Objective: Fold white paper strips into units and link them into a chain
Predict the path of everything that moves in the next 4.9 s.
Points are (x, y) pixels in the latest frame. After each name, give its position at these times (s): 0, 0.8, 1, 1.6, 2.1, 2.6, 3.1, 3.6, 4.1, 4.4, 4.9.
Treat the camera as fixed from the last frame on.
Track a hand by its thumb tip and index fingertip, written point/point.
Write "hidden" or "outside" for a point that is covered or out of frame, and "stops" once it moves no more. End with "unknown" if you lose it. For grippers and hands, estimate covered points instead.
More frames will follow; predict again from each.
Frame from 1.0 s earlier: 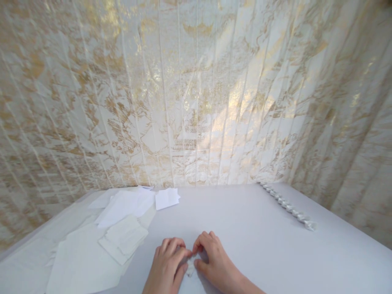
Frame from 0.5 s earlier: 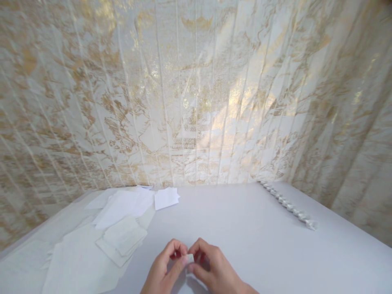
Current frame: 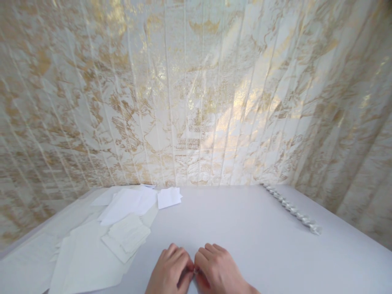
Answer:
small folded white paper strip: (195, 271) (195, 267) (195, 266) (194, 263) (195, 263) (196, 268) (195, 266) (196, 259) (194, 247) (197, 253) (192, 256)
left hand: (185, 271)/(188, 278) (187, 268)/(191, 275) (187, 265)/(189, 271) (185, 267)/(192, 258) (187, 267)/(193, 262) (186, 270)/(192, 272) (191, 262)/(190, 270) (191, 255)/(192, 257) (187, 244)/(187, 253) (191, 250)/(191, 259) (196, 256)/(192, 265)
right hand: (201, 269)/(197, 272) (201, 268)/(199, 273) (202, 262)/(199, 268) (204, 264)/(196, 260) (202, 265)/(198, 260) (203, 270)/(197, 267) (200, 263)/(197, 268) (203, 258)/(200, 262) (200, 250)/(202, 252) (200, 263)/(197, 255) (201, 258)/(201, 260)

